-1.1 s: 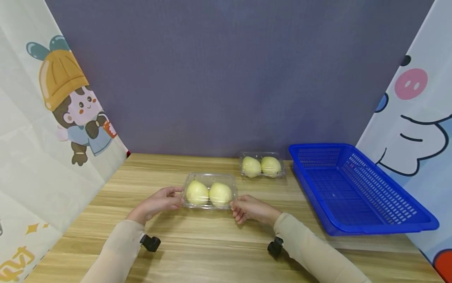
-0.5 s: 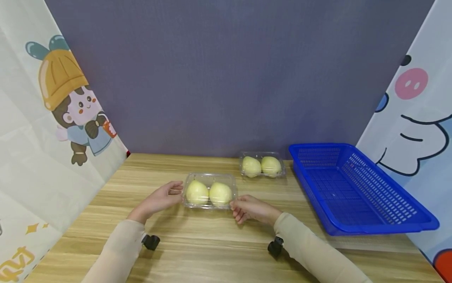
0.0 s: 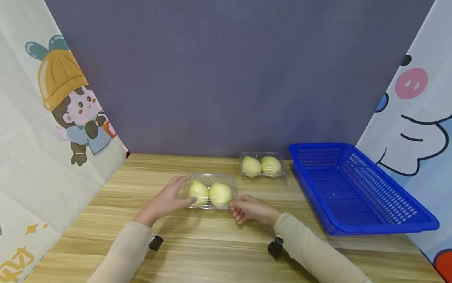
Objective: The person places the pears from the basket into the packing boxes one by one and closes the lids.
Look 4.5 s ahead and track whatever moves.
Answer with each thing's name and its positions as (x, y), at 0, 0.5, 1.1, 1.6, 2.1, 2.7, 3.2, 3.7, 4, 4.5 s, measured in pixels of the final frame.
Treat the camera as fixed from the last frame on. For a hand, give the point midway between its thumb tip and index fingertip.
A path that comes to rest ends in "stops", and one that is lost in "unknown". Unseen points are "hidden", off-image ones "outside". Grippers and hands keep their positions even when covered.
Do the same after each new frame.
clear plastic box with two pears: (210, 192) (210, 192) (210, 192) (209, 192) (209, 192) (209, 192) (209, 189) (210, 185) (210, 183) (210, 177)
left hand: (194, 188) (198, 191) (197, 191) (197, 191) (197, 191) (197, 192) (197, 190) (198, 185) (199, 183) (200, 177)
right hand: (232, 211) (232, 210) (235, 201) (233, 192) (220, 198) (219, 200) (219, 198) (220, 192) (220, 189) (219, 183)

